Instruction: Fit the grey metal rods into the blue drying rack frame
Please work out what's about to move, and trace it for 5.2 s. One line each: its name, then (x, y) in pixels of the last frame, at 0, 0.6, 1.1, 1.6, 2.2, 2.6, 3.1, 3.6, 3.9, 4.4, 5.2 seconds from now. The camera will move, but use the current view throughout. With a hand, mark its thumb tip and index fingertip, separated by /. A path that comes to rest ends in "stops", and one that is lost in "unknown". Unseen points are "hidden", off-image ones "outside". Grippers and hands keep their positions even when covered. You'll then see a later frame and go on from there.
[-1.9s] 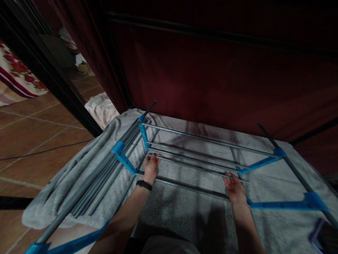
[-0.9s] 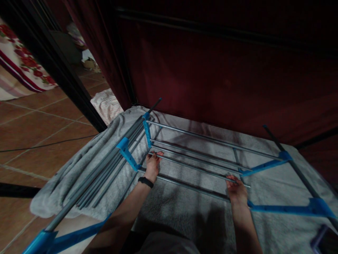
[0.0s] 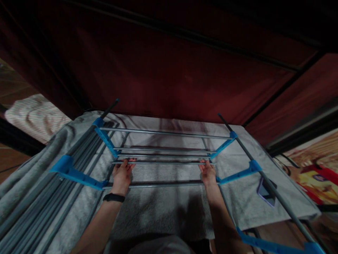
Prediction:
grey metal rod: (166, 162) (164, 162) (162, 160) (162, 160) (161, 160) (161, 161) (161, 161) (164, 161) (163, 162) (160, 162) (139, 117)

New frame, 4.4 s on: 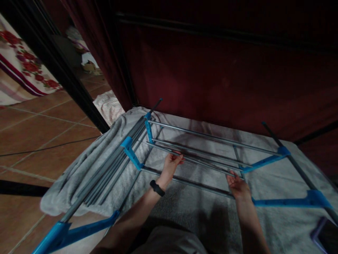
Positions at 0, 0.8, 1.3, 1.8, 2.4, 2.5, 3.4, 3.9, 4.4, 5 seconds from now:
grey metal rod: (190, 159) (179, 115) (219, 117) (214, 155) (191, 163) (189, 162) (194, 163) (195, 164) (194, 163) (192, 159)
left hand: (184, 156)/(180, 155) (203, 154)/(205, 153) (200, 149)/(203, 144) (191, 158)/(194, 156) (175, 163)/(180, 162) (175, 163)/(179, 162) (163, 158)/(167, 156) (159, 154)/(156, 149) (160, 152)/(156, 151) (173, 155)/(167, 157)

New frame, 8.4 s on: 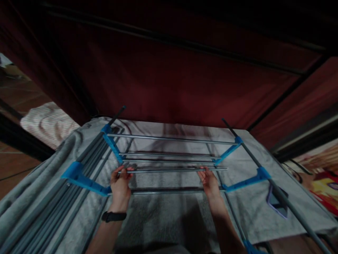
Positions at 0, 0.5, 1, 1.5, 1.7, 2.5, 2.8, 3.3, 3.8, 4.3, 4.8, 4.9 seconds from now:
right hand: (206, 169)/(207, 169) (205, 170)/(206, 170) (206, 171)/(206, 170) (206, 172)/(207, 171) (206, 172)/(207, 171) (206, 172)/(207, 170) (206, 172)/(207, 171) (206, 172)/(207, 170) (206, 170)/(207, 170) (208, 170)/(208, 169) (214, 169)/(215, 171) (213, 169)/(214, 170)

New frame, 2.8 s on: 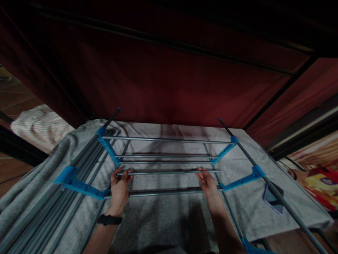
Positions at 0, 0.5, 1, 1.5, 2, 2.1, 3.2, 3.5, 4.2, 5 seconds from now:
grey metal rod: (170, 172) (170, 172) (170, 171) (169, 172) (168, 172) (167, 172) (169, 170) (168, 171) (168, 175) (169, 179)
left hand: (127, 172)/(121, 170) (127, 172)/(121, 170) (126, 172)/(120, 170) (124, 173)/(116, 171) (123, 171)/(119, 173) (126, 171)/(124, 174) (141, 171)/(137, 175) (142, 173)/(140, 171) (145, 171)/(146, 170) (145, 172)/(145, 167)
right hand: (204, 172)/(204, 171) (203, 172)/(204, 170) (204, 171)/(205, 170) (205, 170)/(206, 169) (211, 169)/(212, 171) (210, 169)/(211, 170) (220, 167)/(219, 167) (219, 168)/(219, 166) (198, 169)/(201, 170) (198, 170)/(200, 171)

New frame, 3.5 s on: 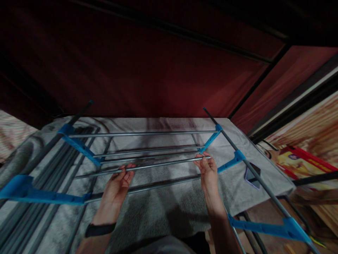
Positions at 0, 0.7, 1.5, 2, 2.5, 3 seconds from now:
grey metal rod: (154, 166) (156, 170) (157, 174) (156, 174) (155, 173) (158, 167)
left hand: (126, 171)/(124, 170) (131, 168)/(131, 167) (131, 170)/(130, 165) (131, 170)/(130, 166) (128, 170)/(128, 167) (130, 172)/(129, 169)
right hand: (204, 157)/(204, 155) (186, 160)/(189, 161) (186, 161)/(188, 162) (187, 163)/(187, 162) (187, 162)/(189, 161) (185, 164)/(187, 162)

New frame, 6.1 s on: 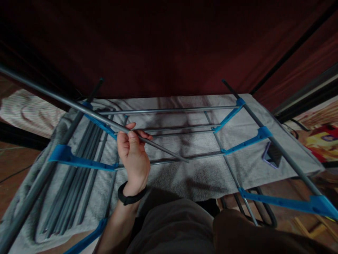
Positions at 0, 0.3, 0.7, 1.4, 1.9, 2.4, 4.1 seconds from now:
grey metal rod: (124, 129) (123, 122) (151, 133) (174, 143) (167, 143) (162, 143) (172, 142)
left hand: (132, 130)/(135, 127) (129, 124)/(131, 119) unknown

